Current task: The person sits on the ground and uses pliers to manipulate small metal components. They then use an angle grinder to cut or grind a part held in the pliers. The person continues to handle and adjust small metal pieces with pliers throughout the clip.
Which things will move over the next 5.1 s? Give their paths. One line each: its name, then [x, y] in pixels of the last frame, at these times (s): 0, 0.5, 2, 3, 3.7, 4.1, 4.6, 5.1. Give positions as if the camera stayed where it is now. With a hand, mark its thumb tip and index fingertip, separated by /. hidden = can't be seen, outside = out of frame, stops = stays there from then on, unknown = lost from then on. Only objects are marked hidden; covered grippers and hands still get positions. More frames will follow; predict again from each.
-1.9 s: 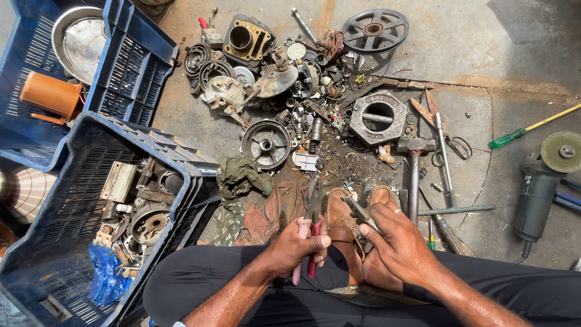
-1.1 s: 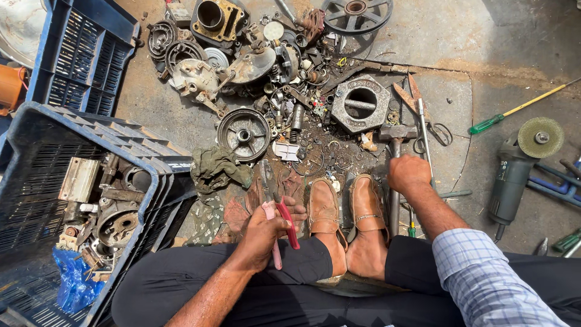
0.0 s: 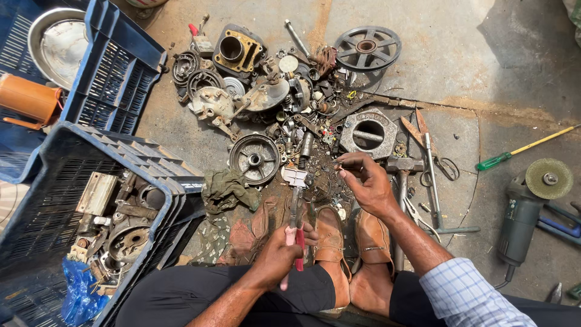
small metal piece: [339, 167] [316, 191] [313, 195] [319, 198] stops
left hand: [298, 252]/[310, 232] [304, 250]/[313, 219] [301, 257]/[312, 229] [298, 252]/[305, 232] [301, 249]/[303, 234] [302, 243]/[302, 212] [299, 244]/[297, 220] [310, 244]/[292, 226]
right hand: [341, 171]/[343, 158] [326, 195]/[326, 186] [321, 203]/[320, 192] stops

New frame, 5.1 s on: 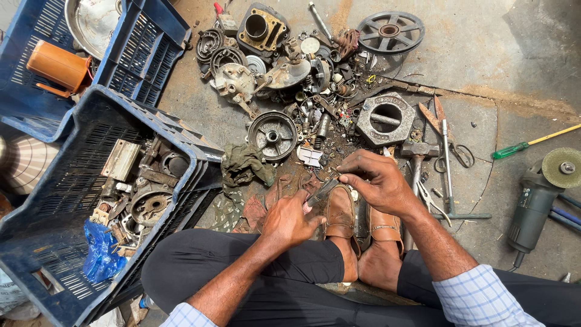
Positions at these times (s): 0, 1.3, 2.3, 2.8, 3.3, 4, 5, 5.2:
pliers with red and pink handles: [312, 202] [336, 184] [408, 199] [409, 216] [407, 222] [410, 229] [349, 141] [349, 140]
angle grinder: [536, 204] [541, 209] [490, 159] [480, 159] [470, 176] [462, 191] [470, 152] [462, 149]
left hand: [323, 220]/[305, 203] [345, 198]/[333, 195] [434, 209]/[424, 203] [440, 233]/[418, 227] [434, 243]/[414, 235] [439, 248]/[420, 242] [359, 148]/[347, 143] [353, 146]/[346, 141]
right hand: [341, 179]/[339, 171] [507, 203]/[545, 211] [466, 162]/[467, 152] [530, 154]/[461, 141] [517, 164]/[451, 155] [507, 180]/[445, 180] [439, 162]/[458, 147] [429, 161]/[446, 143]

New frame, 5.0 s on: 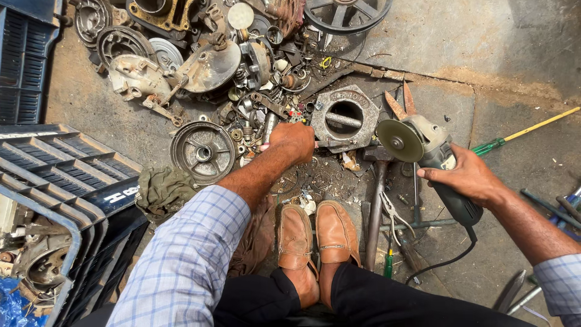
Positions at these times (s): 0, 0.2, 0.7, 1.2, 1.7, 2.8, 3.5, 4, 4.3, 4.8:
angle grinder: [441, 168] [432, 168] [416, 161] [412, 156] [411, 155] [412, 155] [411, 155] [413, 156] [414, 155] [429, 163]
right hand: [406, 171]/[428, 144] [394, 172]/[416, 141] [379, 166]/[402, 134] [374, 162]/[399, 128] [374, 161]/[396, 129] [377, 163]/[396, 130] [380, 164]/[400, 132] [382, 165]/[405, 132] [382, 166]/[404, 131] [399, 164]/[417, 141]

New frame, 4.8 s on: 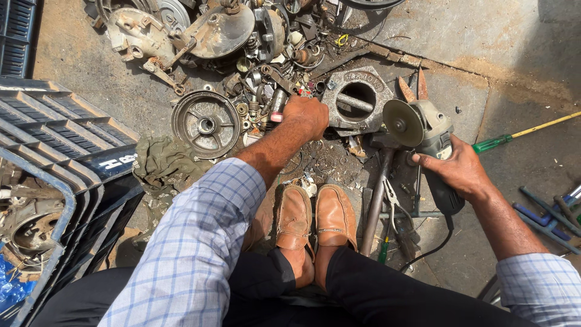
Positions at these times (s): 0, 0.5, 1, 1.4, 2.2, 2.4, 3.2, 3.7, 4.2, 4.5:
pliers with red and pink handles: [315, 123] [320, 130] [322, 127] [317, 134] [318, 131] [317, 125] [323, 111] stops
angle grinder: [436, 154] [435, 168] [436, 173] [436, 175] [433, 179] [432, 177] [418, 156] [416, 152] stops
left hand: [320, 128]/[311, 122] [322, 142]/[310, 119] [329, 146]/[315, 118] [317, 132]/[315, 129] [315, 138]/[311, 134] [317, 131]/[313, 127] [314, 110]/[311, 104] stops
right hand: [406, 153]/[425, 131] [414, 160]/[426, 152] [417, 165]/[426, 159] [417, 167]/[427, 163] [413, 168]/[424, 163] [409, 171]/[428, 157] [380, 155]/[417, 123] [379, 154]/[412, 122] stops

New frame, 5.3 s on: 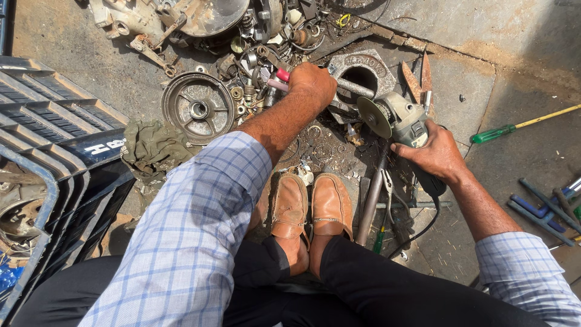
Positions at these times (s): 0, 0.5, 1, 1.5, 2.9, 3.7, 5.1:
pliers with red and pink handles: [322, 98] [323, 99] [322, 99] [320, 98] [321, 168] [342, 157] [375, 150]
angle grinder: [416, 141] [415, 141] [414, 142] [415, 143] [514, 237] [540, 269] [540, 269]
left hand: [317, 94]/[312, 92] [319, 93]/[316, 90] [316, 96]/[313, 91] [317, 95]/[314, 91] [331, 193]/[322, 189] [358, 165]/[353, 173] [313, 153]/[319, 154]
right hand: [385, 146]/[410, 119] [385, 147]/[415, 115] [382, 147]/[412, 119] [376, 145]/[415, 111] [498, 196]/[498, 194] [386, 193]/[406, 168] [359, 159]/[350, 169]

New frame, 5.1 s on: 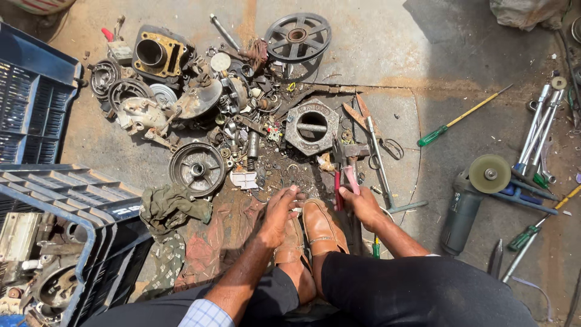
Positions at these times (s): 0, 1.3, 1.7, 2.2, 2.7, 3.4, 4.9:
pliers with red and pink handles: [344, 171] [341, 152] [350, 147] [345, 144] [350, 139] [355, 137] [382, 179]
left hand: [295, 186]/[302, 188] [331, 196]/[314, 182] [301, 210]/[296, 202] [301, 209]/[294, 202] [305, 193]/[303, 188] [294, 186]/[294, 178] [310, 184]/[300, 155]
right hand: [333, 181]/[331, 193] [347, 179]/[365, 154] [357, 170]/[378, 147] [353, 171]/[365, 138] [363, 167]/[379, 141] [373, 165]/[382, 139] [342, 148]/[330, 139]

